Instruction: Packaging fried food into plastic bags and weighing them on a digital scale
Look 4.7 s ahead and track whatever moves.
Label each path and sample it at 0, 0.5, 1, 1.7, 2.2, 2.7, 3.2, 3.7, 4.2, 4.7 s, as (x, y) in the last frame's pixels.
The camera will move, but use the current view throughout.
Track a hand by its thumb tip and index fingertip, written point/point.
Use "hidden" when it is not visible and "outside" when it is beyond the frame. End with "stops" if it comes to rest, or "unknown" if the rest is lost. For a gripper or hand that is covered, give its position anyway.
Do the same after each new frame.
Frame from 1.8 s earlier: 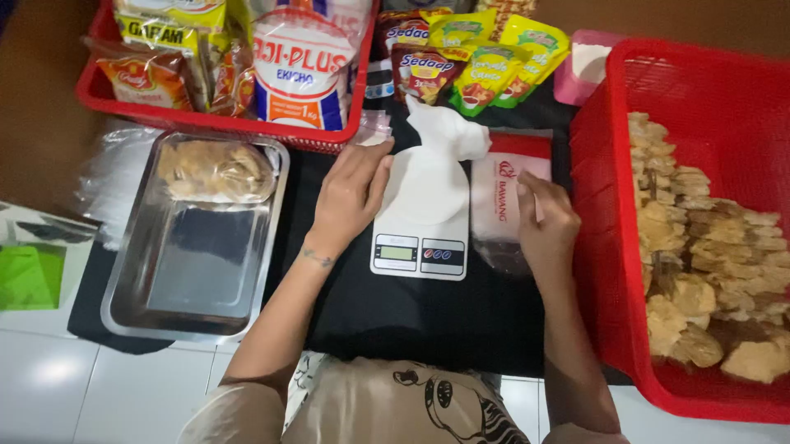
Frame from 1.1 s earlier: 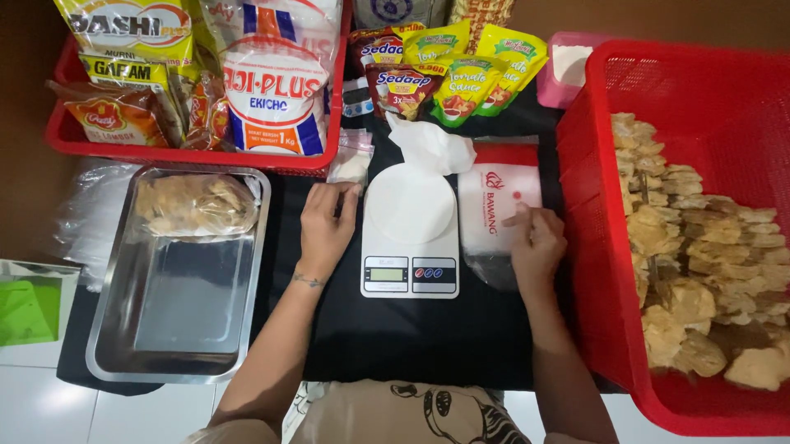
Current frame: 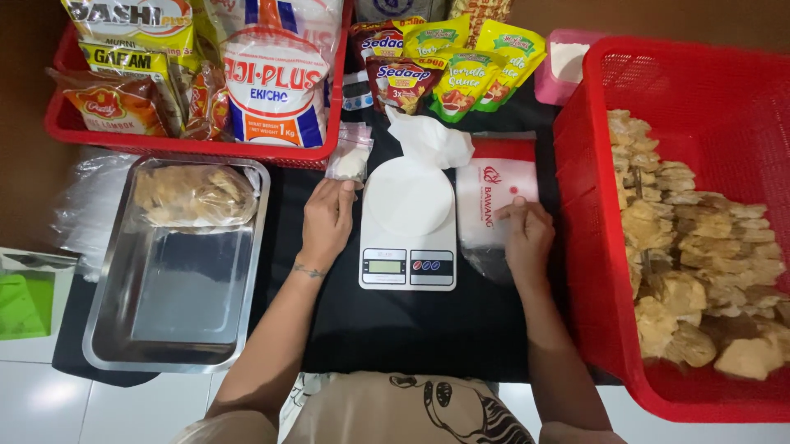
clear plastic bag: hidden hidden hidden hidden hidden hidden hidden (523, 242) (521, 261) (548, 252)
left hand: (348, 180)/(361, 195) (350, 182)/(355, 202) (345, 182)/(351, 204) (349, 181)/(353, 205) (441, 223)/(440, 187) (500, 269)/(528, 224) (501, 247)/(526, 208) (503, 245)/(524, 212) (505, 239)/(513, 225) (500, 241)/(513, 218)
right hand: (520, 197)/(499, 218) (536, 192)/(518, 202) (514, 279)/(507, 286) (519, 269)/(511, 258) (507, 250)/(502, 229) (512, 240)/(513, 228) (520, 251)/(515, 231) (519, 247)/(515, 244) (530, 270)/(529, 268) (595, 262)/(597, 264)

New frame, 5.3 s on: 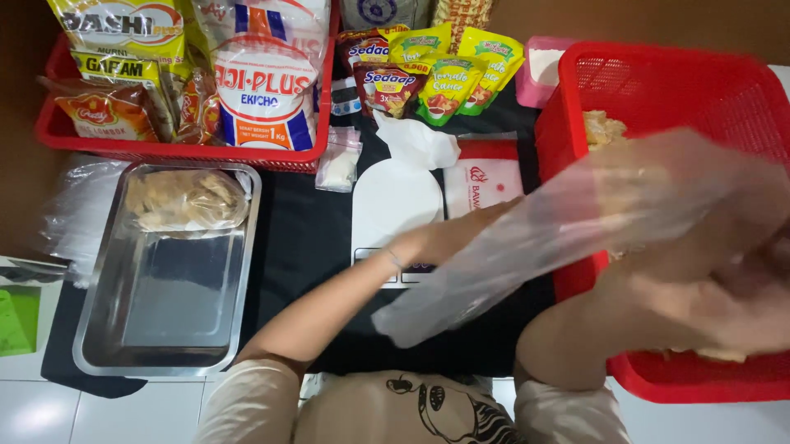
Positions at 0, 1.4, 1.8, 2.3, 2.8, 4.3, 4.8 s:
clear plastic bag: (562, 228) (437, 140) (486, 118) (445, 103) (421, 120) (399, 53) (296, 52)
left hand: (491, 279)/(523, 205) (395, 64)/(404, 65) (438, 181)/(458, 98) (381, 118)/(380, 136) (378, 166)/(377, 96) (261, 26)/(258, 58) (231, 19)/(244, 43)
right hand: (754, 209)/(774, 233) (501, 76)/(512, 64) (561, 59)/(593, 27) (566, 72)/(561, 66) (539, 90)/(545, 57) (553, 58)/outside (410, 143)/(419, 111)

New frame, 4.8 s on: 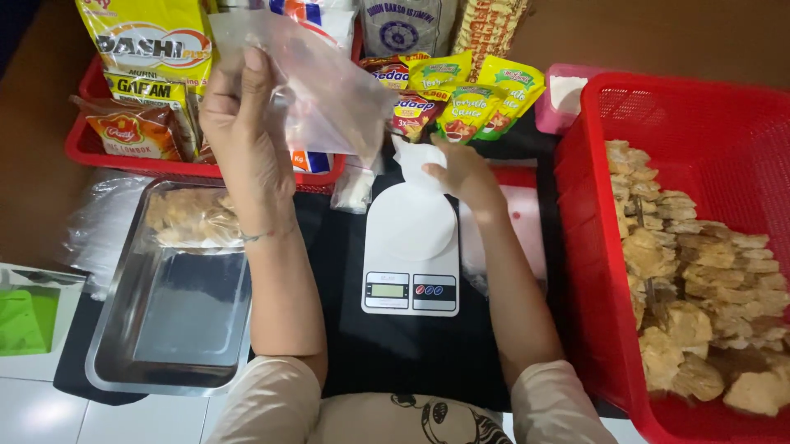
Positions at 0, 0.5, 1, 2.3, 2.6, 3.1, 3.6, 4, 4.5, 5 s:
clear plastic bag: (315, 86) (308, 85) (399, 122) (443, 120) (454, 121) (475, 119) (453, 118) (454, 127) (453, 135) (459, 126)
crumpled white tissue: (421, 162) (479, 137) (467, 146) (479, 163) stops
left hand: (254, 57)/(265, 77) (285, 59)/(285, 51) (406, 92)/(396, 75) (429, 104)/(423, 97) (424, 133)/(434, 106) (433, 106)/(433, 102) (407, 112)/(408, 78) (409, 102)/(408, 62) (438, 152)/(425, 77) (417, 124)/(411, 63)
right hand: (425, 166)/(435, 134) (490, 136)/(496, 132) (492, 149)/(489, 122) (475, 115)/(477, 87) (509, 109)/(496, 96) (524, 102)/(527, 76) (517, 110)/(517, 74) (516, 114)/(511, 94) (515, 123)/(490, 131) (461, 147)/(500, 137)

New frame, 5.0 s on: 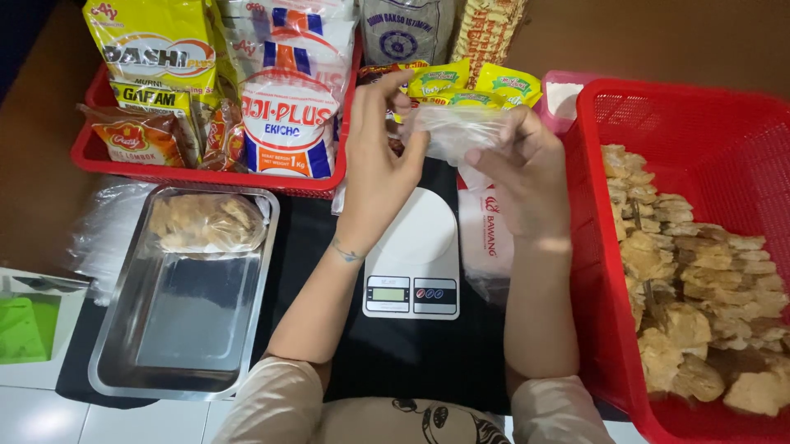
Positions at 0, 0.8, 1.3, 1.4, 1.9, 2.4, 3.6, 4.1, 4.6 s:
clear plastic bag: (457, 132) (447, 134) (488, 123) (483, 123) (474, 114) (474, 125) (462, 137) (456, 125) (467, 125)
left hand: (416, 130)/(409, 71) (406, 114)/(411, 107) (459, 141)/(466, 144) (442, 131)/(445, 137) (425, 119)/(425, 110) (425, 129)/(425, 110) (424, 153)/(405, 106) (423, 121)/(379, 96) (414, 135)/(413, 149)
right hand: (460, 152)/(497, 142) (495, 113)/(514, 129) (538, 90)/(556, 136) (524, 94)/(546, 136) (526, 105)/(530, 101) (521, 113)/(527, 101) (490, 154)/(534, 120) (475, 134)/(516, 123) (497, 132)/(519, 121)

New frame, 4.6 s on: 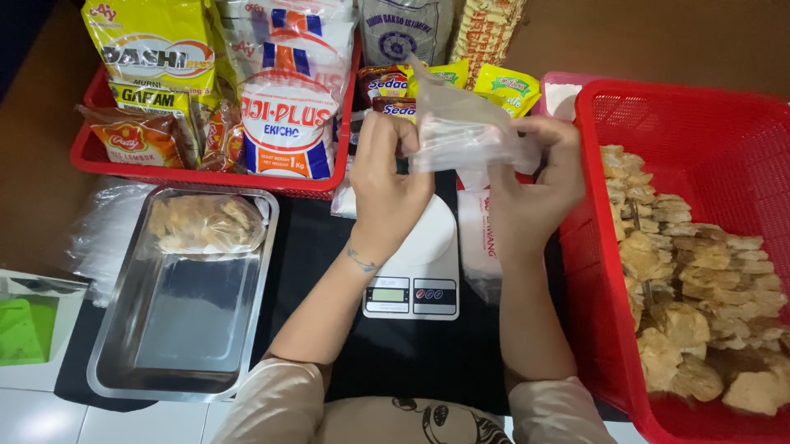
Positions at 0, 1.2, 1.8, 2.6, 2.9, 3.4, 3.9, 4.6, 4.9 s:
clear plastic bag: (467, 127) (501, 127) (482, 114) (470, 151) (455, 157) (453, 121) (445, 131) (446, 135) (456, 136)
left hand: (414, 137)/(413, 151) (454, 144)/(448, 146) (422, 127)/(421, 111) (418, 123)/(435, 140) (390, 109)/(405, 109) (422, 154)/(416, 113) (399, 139)/(403, 120) (399, 146)/(407, 116) (414, 144)/(425, 119)
right hand: (497, 134)/(518, 123) (569, 118)/(567, 132) (532, 114)/(522, 120) (522, 150)/(523, 122) (518, 154)/(527, 128) (460, 162)/(491, 139) (488, 129)/(495, 124) (492, 132)/(497, 127) (470, 138)/(504, 120)

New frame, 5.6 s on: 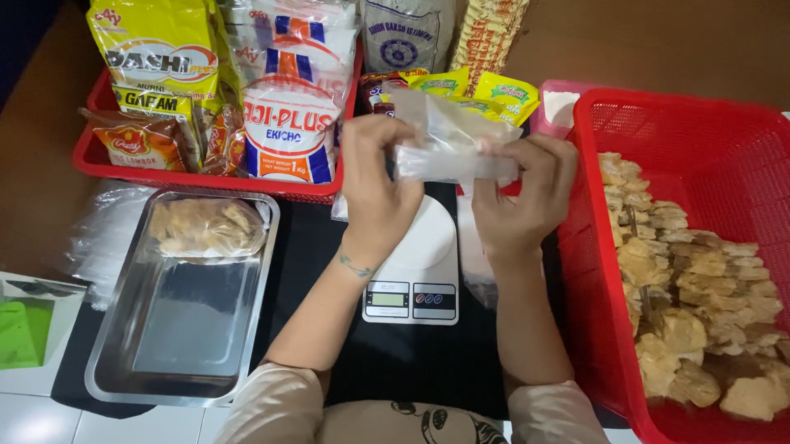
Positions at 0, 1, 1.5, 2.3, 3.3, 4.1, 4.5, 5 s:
clear plastic bag: (454, 139) (466, 124) (477, 151) (464, 149) (460, 105) (498, 98) (485, 77) (474, 141)
left hand: (395, 141)/(411, 132) (415, 129)/(415, 109) (429, 149)/(441, 150) (408, 148)/(403, 87) (394, 148)/(409, 147) (444, 144)/(438, 140) (431, 128)/(398, 99) (434, 147)/(446, 141)
right hand: (504, 141)/(501, 151) (513, 124)/(503, 127) (518, 134)/(528, 119) (550, 155)/(540, 135) (497, 147)/(504, 149) (547, 132)/(560, 157) (539, 135)/(532, 133) (522, 133)/(526, 117)

